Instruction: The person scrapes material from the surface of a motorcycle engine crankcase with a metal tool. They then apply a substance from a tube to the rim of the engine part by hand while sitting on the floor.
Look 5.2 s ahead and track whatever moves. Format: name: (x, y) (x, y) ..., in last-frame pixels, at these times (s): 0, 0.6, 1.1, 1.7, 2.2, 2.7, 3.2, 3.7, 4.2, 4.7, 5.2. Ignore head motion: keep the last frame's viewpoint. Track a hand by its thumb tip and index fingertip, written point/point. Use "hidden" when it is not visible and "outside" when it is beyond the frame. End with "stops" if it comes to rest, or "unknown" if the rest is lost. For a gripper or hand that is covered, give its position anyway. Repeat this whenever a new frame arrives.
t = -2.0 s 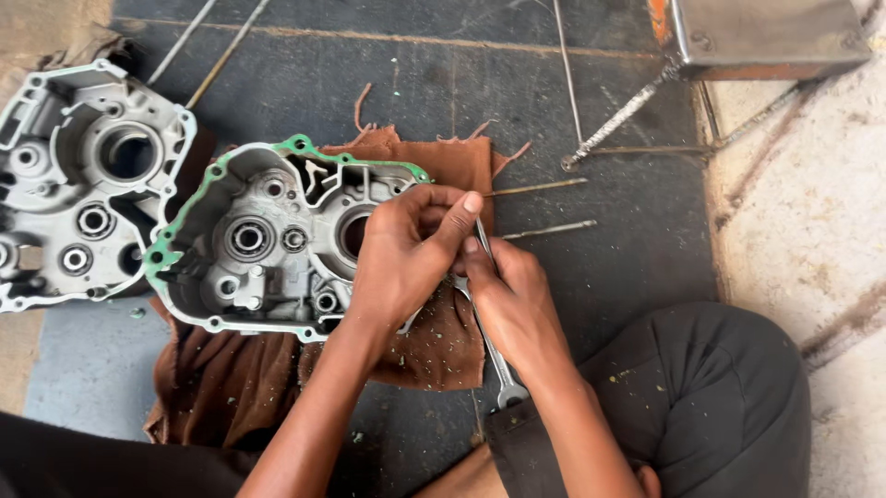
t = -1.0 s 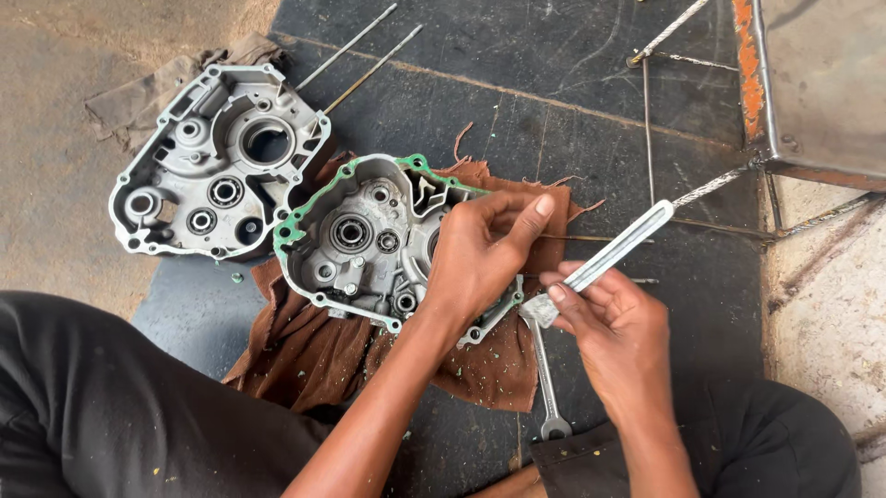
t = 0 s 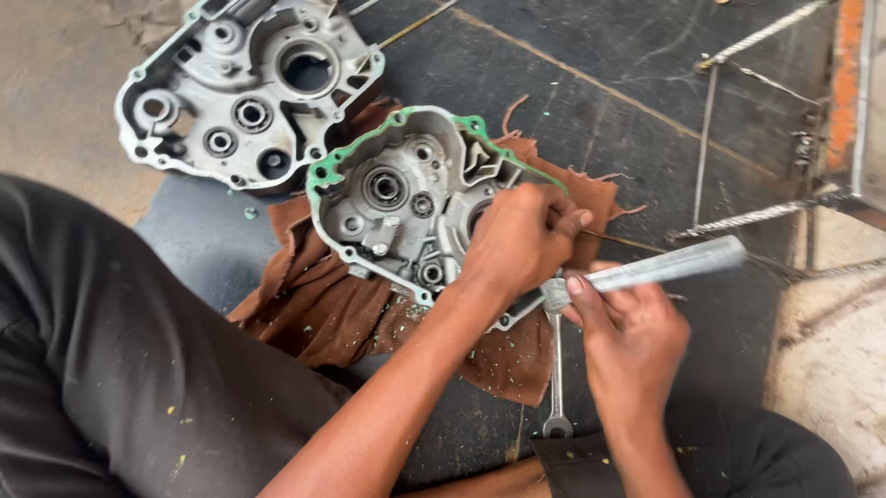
metal scraper tool: (644, 271) (644, 273) (632, 265) (644, 268) (647, 261) (644, 261) (657, 244) (614, 234) (622, 235) (643, 270) (632, 276)
left hand: (587, 215)/(568, 222) (583, 207)/(566, 217) (579, 207)/(566, 218) (576, 204)/(563, 217) (573, 202)/(557, 212) (579, 206)/(564, 220) (579, 211)/(562, 219) (573, 207)/(556, 220) (571, 205)/(556, 216) (571, 202)/(556, 213) (573, 210)/(557, 216)
right hand: (578, 281)/(591, 265) (584, 279)/(589, 277) (570, 284)/(581, 276) (574, 274)/(582, 272) (577, 270)/(587, 268) (574, 287)/(584, 279) (583, 265)/(589, 253) (568, 275)/(573, 256) (561, 270)/(566, 246) (570, 281)/(575, 277) (561, 283)/(564, 278)

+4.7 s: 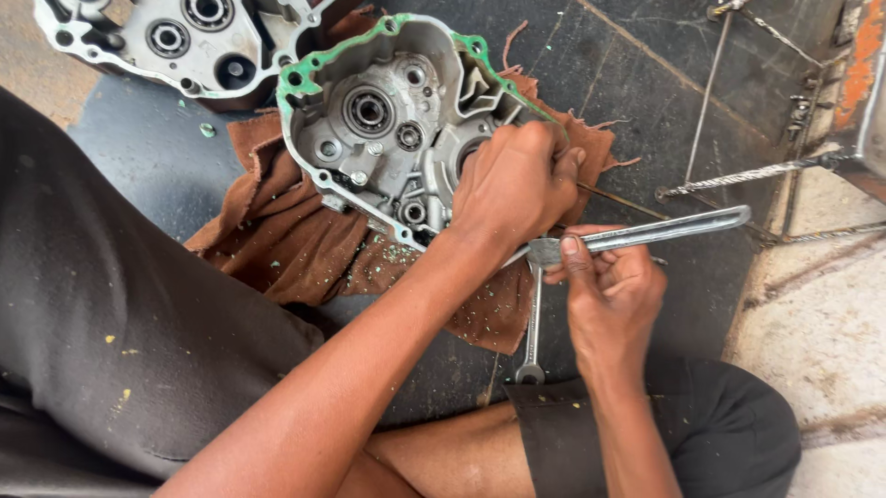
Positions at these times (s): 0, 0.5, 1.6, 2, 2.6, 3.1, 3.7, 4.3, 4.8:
metal scraper tool: (638, 234) (626, 239) (636, 227) (733, 275) (779, 317) (760, 348) (630, 316) (634, 285) (609, 289)
crankcase half with green gasket: (418, 138) (416, 140) (419, 137) (427, 139) (456, 155) (456, 155) (444, 157) (429, 172) (422, 197)
left hand: (575, 154)/(555, 166) (575, 163)/(556, 169) (575, 153)/(555, 165) (587, 152)/(566, 164) (599, 246)/(568, 244) (562, 447)/(527, 437) (532, 358)/(473, 258) (557, 329)/(509, 266) (597, 274)/(573, 161)
right hand: (561, 239)/(566, 235) (552, 240)/(555, 236) (563, 233)/(566, 231) (643, 240)/(644, 229) (746, 300)/(789, 258) (752, 388)/(749, 336) (628, 340)/(625, 298) (633, 300)/(626, 268) (613, 309)/(603, 279)

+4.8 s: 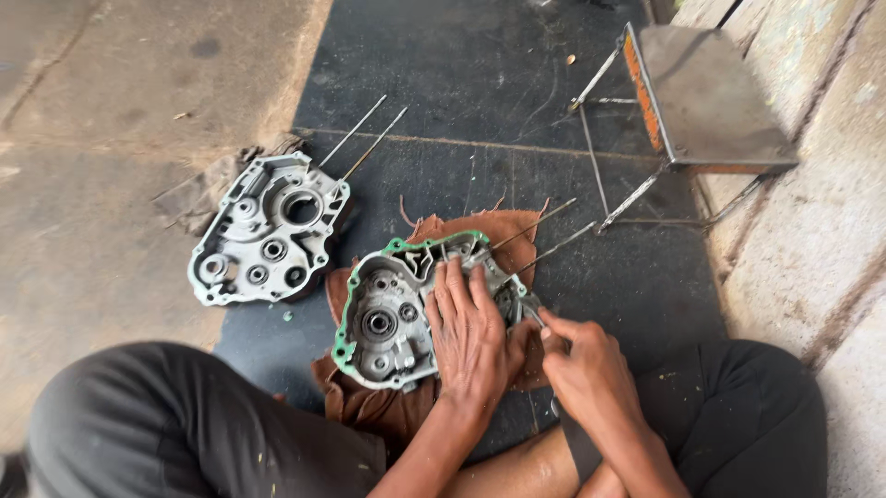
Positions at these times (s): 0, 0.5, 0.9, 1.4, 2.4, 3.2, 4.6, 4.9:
metal scraper tool: (543, 322) (522, 315) (520, 315) (524, 303) (528, 312) (527, 308) (535, 321) (531, 301)
left hand: (527, 318)/(474, 266) (515, 322)/(476, 278) (520, 317)/(477, 270) (520, 315)/(480, 280) (513, 318)/(484, 266) (519, 311)/(487, 258) (531, 332)/(500, 261) (531, 320)/(501, 265)
right hand: (545, 335)/(541, 316) (524, 324)/(529, 306) (521, 319)/(526, 301) (524, 314)/(526, 286) (537, 329)/(536, 305) (535, 324)/(534, 304) (543, 329)/(544, 310) (531, 323)/(537, 293)

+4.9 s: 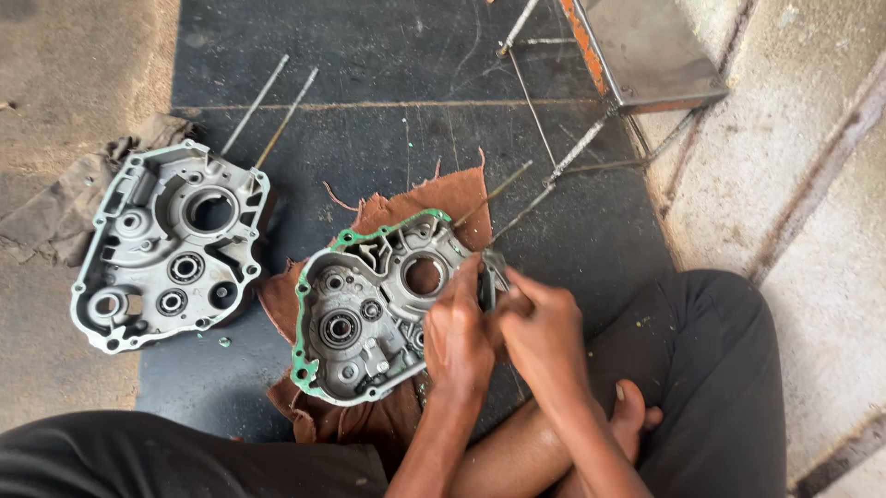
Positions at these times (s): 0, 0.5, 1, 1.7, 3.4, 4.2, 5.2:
metal scraper tool: (504, 281) (523, 299) (516, 292) (510, 298) hidden (559, 255) (512, 236)
crankcase half with green gasket: (390, 304) (389, 298) (389, 301) (389, 304) (332, 339) (382, 303) (384, 311)
left hand: (511, 301)/(470, 252) (510, 304)/(469, 246) (508, 300)/(471, 256) (514, 309)/(470, 254) (433, 347)/(437, 329) (480, 356)/(463, 288) (494, 256)/(486, 270)
right hand: (510, 303)/(507, 270) (538, 315)/(532, 295) (528, 306)/(525, 283) (523, 318)/(517, 288) (577, 338)/(560, 341) (545, 271)/(560, 228) (491, 269)/(487, 245)

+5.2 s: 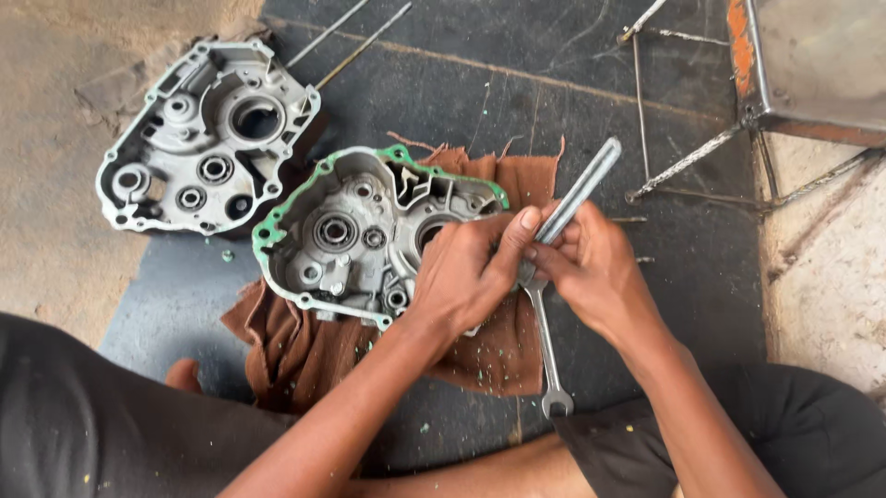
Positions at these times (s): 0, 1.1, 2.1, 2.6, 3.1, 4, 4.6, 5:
metal scraper tool: (568, 208) (592, 237) (597, 217) (590, 220) (590, 209) (579, 199) stops
left hand: (531, 211)/(522, 241) (563, 226)/(537, 266) (565, 233)/(527, 251) (563, 228)/(537, 248) (560, 229)/(526, 247) (562, 217)/(514, 241) stops
right hand: (531, 247)/(536, 217) (538, 260)/(535, 246) (535, 254)/(534, 240) (532, 253)/(530, 236) (536, 246)/(529, 234) (527, 245)/(518, 229) stops

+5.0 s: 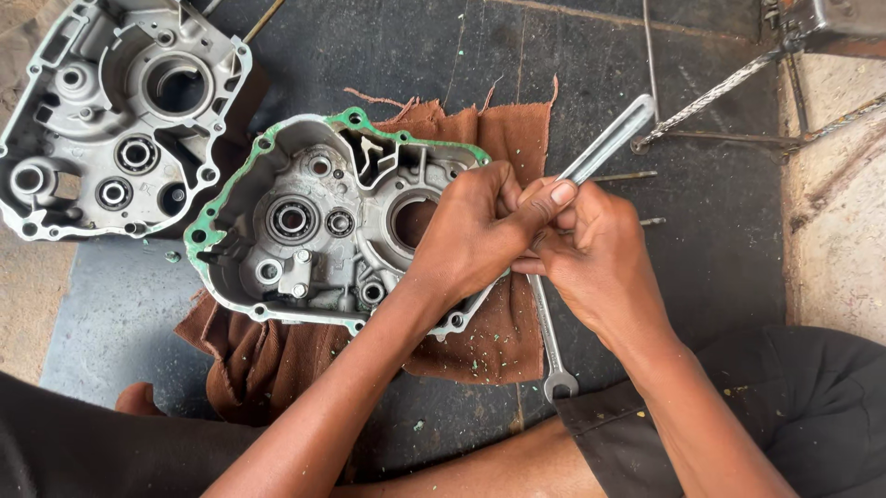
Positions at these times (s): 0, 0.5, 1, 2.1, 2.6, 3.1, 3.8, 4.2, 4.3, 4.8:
metal scraper tool: (584, 166) (589, 173) (581, 164) (584, 165) (588, 165) (567, 159) (546, 194) (610, 201) (619, 212) (601, 226)
left hand: (566, 188)/(515, 220) (573, 193)/(513, 232) (574, 191)/(515, 226) (568, 188)/(510, 222) (577, 185)/(501, 233) (552, 159)/(506, 220) (520, 138)/(502, 237) (468, 119)/(511, 206) (467, 120)/(512, 208) (467, 107)/(515, 197)
right hand: (526, 224)/(519, 205) (517, 233)/(512, 209) (520, 224)/(514, 207) (525, 225)/(517, 205) (521, 228)/(512, 211) (515, 222)/(509, 205) (504, 250)/(505, 239) (546, 249)/(546, 225) (545, 255)/(549, 233) (547, 244)/(556, 231)

